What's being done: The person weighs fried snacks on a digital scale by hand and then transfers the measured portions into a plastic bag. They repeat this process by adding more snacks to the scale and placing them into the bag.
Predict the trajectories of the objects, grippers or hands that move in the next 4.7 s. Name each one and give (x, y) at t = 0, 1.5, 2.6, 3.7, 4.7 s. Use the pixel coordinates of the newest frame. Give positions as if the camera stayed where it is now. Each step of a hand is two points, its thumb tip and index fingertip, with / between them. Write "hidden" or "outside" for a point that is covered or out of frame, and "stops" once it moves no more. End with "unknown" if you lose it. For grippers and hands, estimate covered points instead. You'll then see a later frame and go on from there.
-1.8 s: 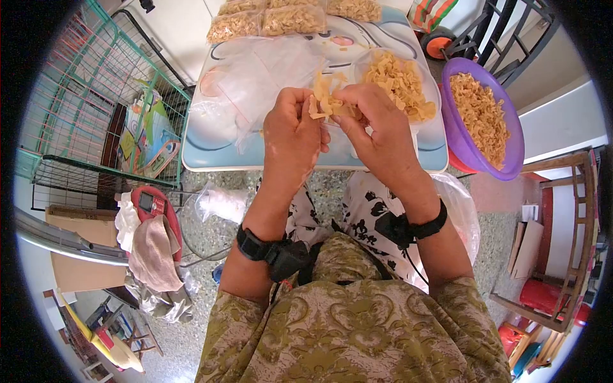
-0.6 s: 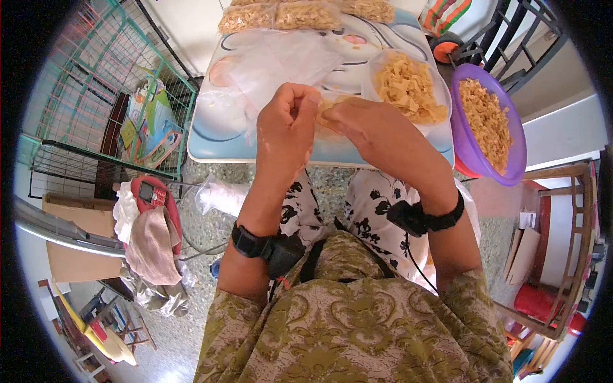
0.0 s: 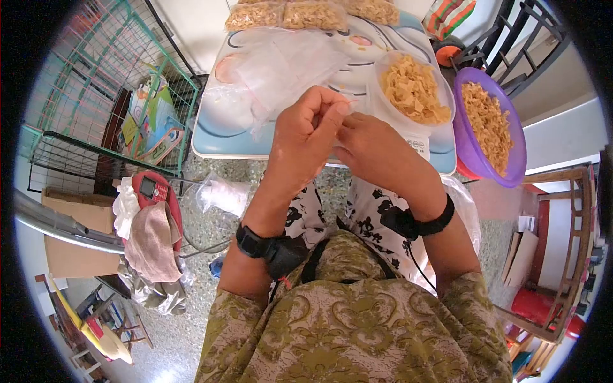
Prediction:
clear plastic zip bag: (337, 139) (329, 122) (339, 121) stops
left hand: (341, 103)/(343, 106) (322, 90)/(316, 81) (330, 97)/(326, 86) stops
right hand: (342, 153)/(333, 135) (444, 108)/(448, 91) (424, 93)/(419, 78) (427, 102)/(438, 66) (422, 94)/(429, 77)

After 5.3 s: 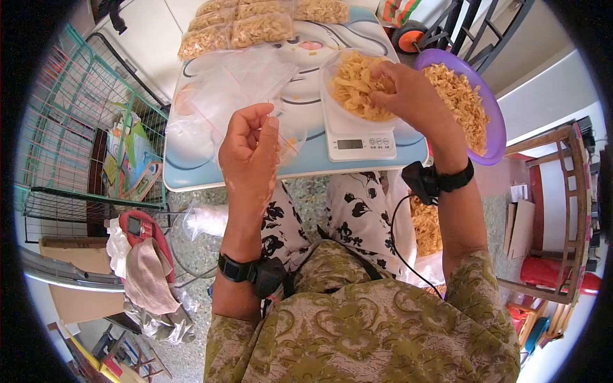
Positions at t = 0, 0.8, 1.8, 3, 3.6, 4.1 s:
clear plastic zip bag: (288, 140) (289, 140) (288, 153) (288, 162) (287, 164) (273, 151)
handful of fried snack strips: (379, 84) (395, 57) (279, 120) (287, 160) (286, 169) hidden
left hand: (275, 115)/(271, 106) (276, 116)/(272, 107) (264, 118)/(263, 107) (269, 120)/(270, 109) (271, 123)/(270, 109) (248, 116)/(248, 108)
right hand: (375, 94)/(380, 75) (411, 51)/(402, 45) (292, 120)/(286, 105) (281, 142)/(292, 133) (284, 191)/(288, 159) (303, 146)/(297, 125)

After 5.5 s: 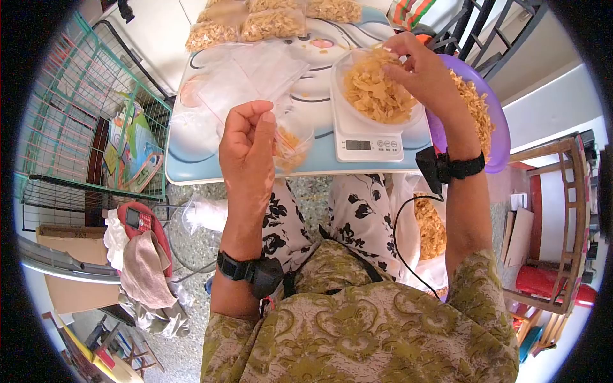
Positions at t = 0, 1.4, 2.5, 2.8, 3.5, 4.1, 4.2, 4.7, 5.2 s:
handful of fried snack strips: hidden (401, 73) (409, 62) (412, 56) (389, 74) (399, 70) (400, 62) (415, 53) (295, 107)
right hand: (387, 64)/(393, 54) (401, 69)/(397, 58) (412, 59)/(411, 61) (427, 48)/(420, 49) (380, 77)/(390, 64) (397, 70)/(398, 69) (405, 62)/(403, 62) (424, 54)/(413, 46) (305, 115)/(306, 107)

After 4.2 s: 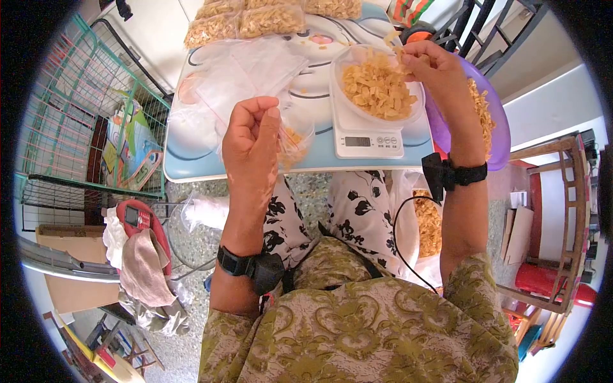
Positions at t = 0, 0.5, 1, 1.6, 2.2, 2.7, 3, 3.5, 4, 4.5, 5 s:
handful of fried snack strips: (399, 57) (415, 49) (293, 102) (291, 123) (293, 123) hidden hidden hidden hidden hidden hidden
handful of fried snack strips: hidden hidden hidden hidden hidden hidden hidden hidden hidden (389, 89) (408, 73)
left hand: (276, 106)/(276, 100) (277, 109)/(276, 102) (277, 112)/(274, 102) (271, 114)/(266, 102) (273, 114)/(270, 101) (280, 109)/(276, 96) (268, 114)/(264, 102) (267, 112)/(263, 101) (274, 109)/(270, 98) unknown
right hand: (405, 58)/(402, 58) (424, 50)/(413, 41) (302, 110)/(303, 103) (298, 128)/(296, 104) (294, 128)/(296, 117) (289, 129)/(301, 126) (288, 137)/(295, 135) (309, 129)/(301, 129) (392, 104)/(394, 80) (398, 93)/(389, 76) (420, 69)/(413, 58)

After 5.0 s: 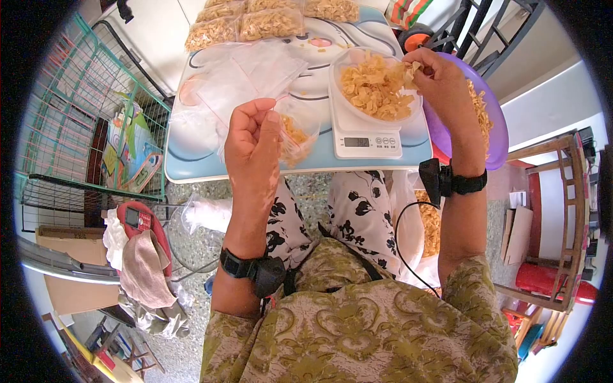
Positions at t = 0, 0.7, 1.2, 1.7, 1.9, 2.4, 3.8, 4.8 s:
handful of fried snack strips: (405, 75) (396, 74) hidden hidden hidden hidden (396, 85) (408, 56)
right hand: (417, 71)/(411, 60) (403, 72)/(399, 58) (384, 85)/(389, 59) (383, 75)/(388, 68) (380, 86)/(387, 64) (367, 92)/(375, 77) (396, 93)/(394, 74) (418, 60)/(412, 56)

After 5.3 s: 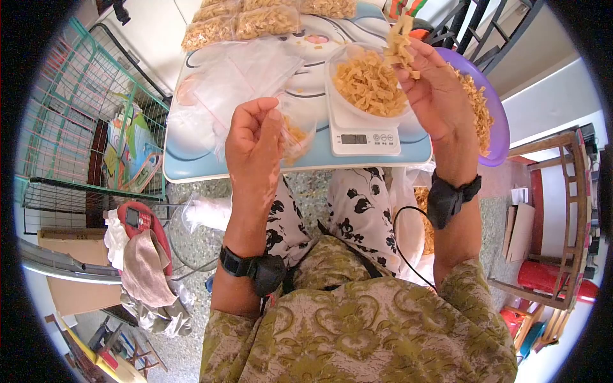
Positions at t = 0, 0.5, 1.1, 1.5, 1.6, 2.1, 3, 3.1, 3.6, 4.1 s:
clear plastic zip bag: (296, 135) (289, 143) (289, 150) (282, 146) (284, 145) (279, 139) (287, 138) (288, 135) (297, 130) (304, 119)
handful of fried snack strips: (400, 46) (280, 103) (278, 119) (277, 130) hidden hidden hidden hidden hidden hidden
left hand: (277, 107)/(276, 101) (268, 111)/(263, 101) (273, 111)/(270, 100) (264, 111)/(263, 103) (267, 111)/(267, 101) (255, 110)/(253, 102) (265, 110)/(259, 101) (268, 115)/(261, 110) (283, 119)/(284, 125) (283, 105)/(284, 111)
right hand: (415, 51)/(406, 40) (298, 116)/(295, 106) (291, 138)/(292, 132) (283, 129)/(283, 120) (281, 132)/(285, 127) (282, 121)/(280, 118) (298, 148)/(302, 140) (300, 144)/(305, 138) (328, 127)/(331, 111) (378, 79)/(379, 49)

